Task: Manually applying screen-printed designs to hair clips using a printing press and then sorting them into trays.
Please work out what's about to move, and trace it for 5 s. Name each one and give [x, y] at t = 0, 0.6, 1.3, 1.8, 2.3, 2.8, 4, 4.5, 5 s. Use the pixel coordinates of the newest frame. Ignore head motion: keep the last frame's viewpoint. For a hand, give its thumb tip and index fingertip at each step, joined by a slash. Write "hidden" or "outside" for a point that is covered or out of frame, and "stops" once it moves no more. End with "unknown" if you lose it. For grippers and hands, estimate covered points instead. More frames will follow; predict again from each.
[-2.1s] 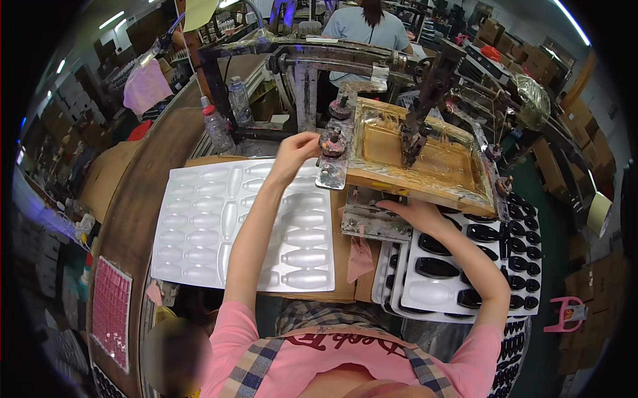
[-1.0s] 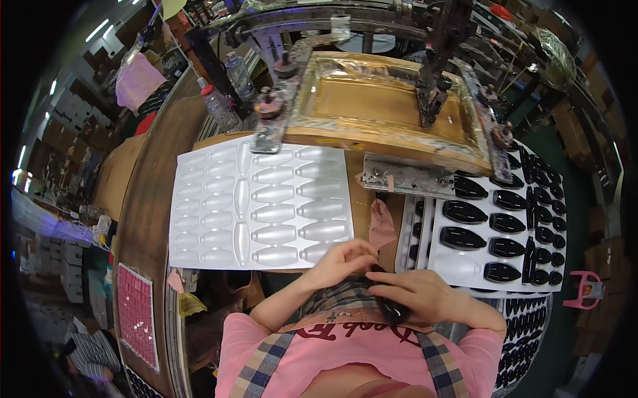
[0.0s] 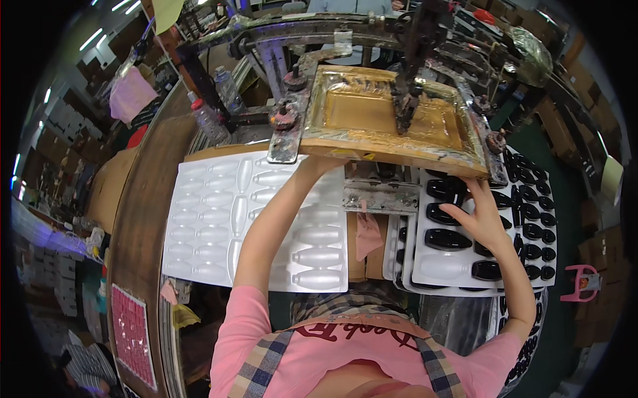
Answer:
glossy black oval piece: hidden hidden [320, 159] hidden hidden hidden hidden hidden [301, 153]
glossy black oval piece: [460, 189] hidden hidden hidden hidden hidden [308, 166] stops
glossy black oval piece: [448, 239] [448, 239] [441, 239] [482, 218] [463, 192] hidden hidden hidden [315, 190]
glossy black oval piece: [440, 214] [440, 214] [440, 214] [440, 214] [440, 214] [440, 214] [480, 193] hidden hidden
left hand: [355, 136]/[358, 128] [275, 127]/[277, 120] [298, 167]/[296, 152] [290, 165]/[290, 165] [355, 126]/[357, 117] [287, 134]/[288, 128] [329, 143]/[329, 134] [305, 119]/[309, 116] [295, 185]/[293, 187]
right hand: [447, 208]/[460, 173] [376, 180]/[384, 154] [443, 251]/[451, 229] [471, 234]/[489, 201] [458, 208]/[469, 180] [384, 180]/[390, 153] [470, 210]/[478, 177] [384, 176]/[393, 146] [444, 203]/[452, 176]

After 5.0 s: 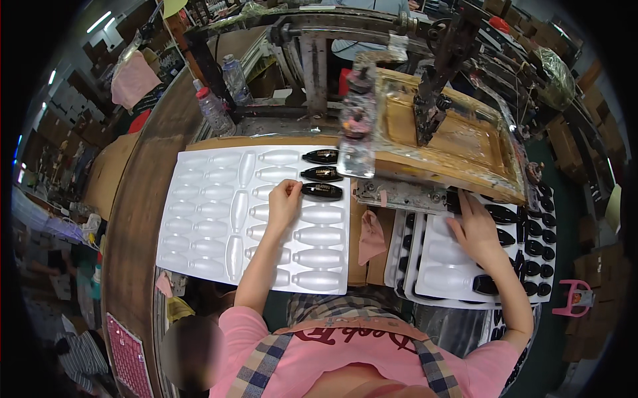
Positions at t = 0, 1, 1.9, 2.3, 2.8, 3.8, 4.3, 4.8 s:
glossy black oval piece: [455, 203] hidden hidden hidden [308, 186] [321, 233] stops
left hand: [301, 185]/[299, 186] [319, 123]/[323, 119] [299, 198]/[297, 194] [368, 133]/[367, 128] [278, 179]/[283, 180] [299, 234]/[297, 225] [296, 239]/[295, 226] [293, 238]/[294, 232]
right hand: [454, 217]/[464, 190] [397, 186]/[410, 158] [459, 191]/[469, 172] [463, 190]/[469, 168] [418, 185]/[416, 171] [410, 187]/[414, 171] [401, 185]/[413, 162] [404, 185]/[414, 163]

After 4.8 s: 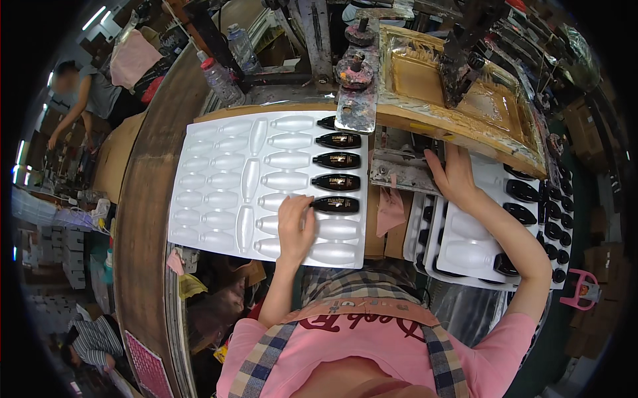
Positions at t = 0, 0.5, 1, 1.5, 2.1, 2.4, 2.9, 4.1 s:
glossy black oval piece: hidden [423, 138] [423, 138] hidden hidden hidden hidden [334, 230]
left hand: [310, 209]/[311, 203] outside/[257, 377] outside/[241, 381] [306, 272]/[296, 283] [364, 215]/[360, 217] [362, 156]/[361, 150] [391, 101]/[394, 89] [307, 232]/[302, 220]
right hand: [428, 154]/[439, 132] [421, 163]/[441, 125] [422, 162]/[440, 124] [454, 163]/[467, 134] [489, 154]/[485, 140] [495, 148]/[495, 132] [494, 189]/[504, 155] [492, 131]/[492, 117]

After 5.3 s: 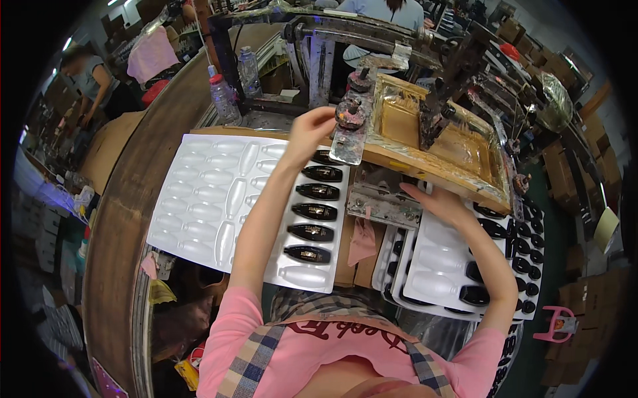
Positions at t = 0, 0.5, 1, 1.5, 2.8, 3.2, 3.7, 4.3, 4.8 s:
glossy black oval piece: hidden hidden hidden [404, 176] [286, 145] [287, 150] [281, 147] stops
glossy black oval piece: [475, 295] [475, 295] [475, 295] [474, 296] hidden hidden hidden [322, 137] [280, 164]
glossy black oval piece: [475, 272] [475, 272] [475, 272] [475, 272] [475, 272] [477, 273] [511, 245] hidden hidden
left hand: [340, 122]/[345, 117] [277, 250]/[280, 246] [283, 259]/[279, 269] [281, 258]/[275, 267] [266, 138]/[264, 132] [264, 146]/[262, 141] [327, 142]/[327, 126] [303, 116]/[307, 115] [262, 152]/[258, 163]
right hand: [408, 191]/[417, 171] [453, 229]/[462, 201] [478, 285]/[484, 261] [474, 308]/[484, 286] [432, 214]/[444, 188] [471, 281]/[488, 254] [498, 257]/[514, 240] [397, 196]/[408, 171] [475, 260]/[493, 234]

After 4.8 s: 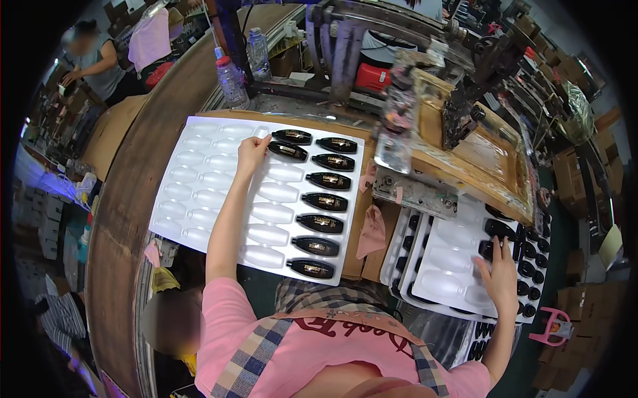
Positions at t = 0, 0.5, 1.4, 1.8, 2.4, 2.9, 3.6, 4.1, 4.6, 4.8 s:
glossy black oval piece: [488, 250] [501, 232] hidden hidden hidden [277, 187] stops
glossy black oval piece: [499, 230] [496, 229] [489, 226] [505, 231] hidden hidden hidden [278, 179] [270, 209] [272, 198]
glossy black oval piece: [497, 212] [497, 212] [497, 212] [497, 212] [497, 212] [493, 210] [475, 204] hidden hidden hidden
left hand: [270, 137]/[265, 148] [337, 131]/[336, 118] [264, 152]/[262, 158] [282, 141]/[274, 139] [349, 110]/[353, 110] [258, 173]/[256, 179] [401, 141]/[402, 127] [256, 155]/[260, 153] [250, 194]/[245, 208] [252, 193]/[240, 204]
right hand: [482, 260]/[502, 236] [496, 245]/[514, 224] [486, 226]/[498, 207] [506, 243]/[517, 224] [415, 184]/[427, 161] [492, 216]/[502, 208] [464, 212]/[476, 184] [452, 197]/[459, 182] [505, 200]/[509, 182] [508, 201]/[513, 182]

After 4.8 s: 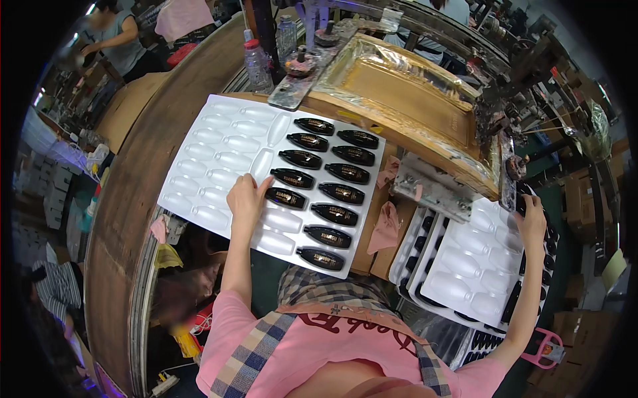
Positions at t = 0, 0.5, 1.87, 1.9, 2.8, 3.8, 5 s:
glossy black oval piece: [523, 200] [487, 203] hidden hidden [429, 179] [429, 179] [346, 237]
glossy black oval piece: hidden hidden [513, 300] [513, 300] [461, 238] stops
left hand: [268, 178]/[255, 188] [430, 129]/[430, 120] [257, 197]/[257, 185] [268, 190]/[269, 179] [387, 186]/[398, 181] [403, 98]/[404, 92] [299, 218]/[299, 210]
right hand: [520, 212]/[527, 193] [477, 213]/[489, 195] [522, 300]/[532, 301] [518, 301]/[528, 304] [480, 248]/[489, 244] [512, 316]/[525, 315] [465, 217]/[484, 190]

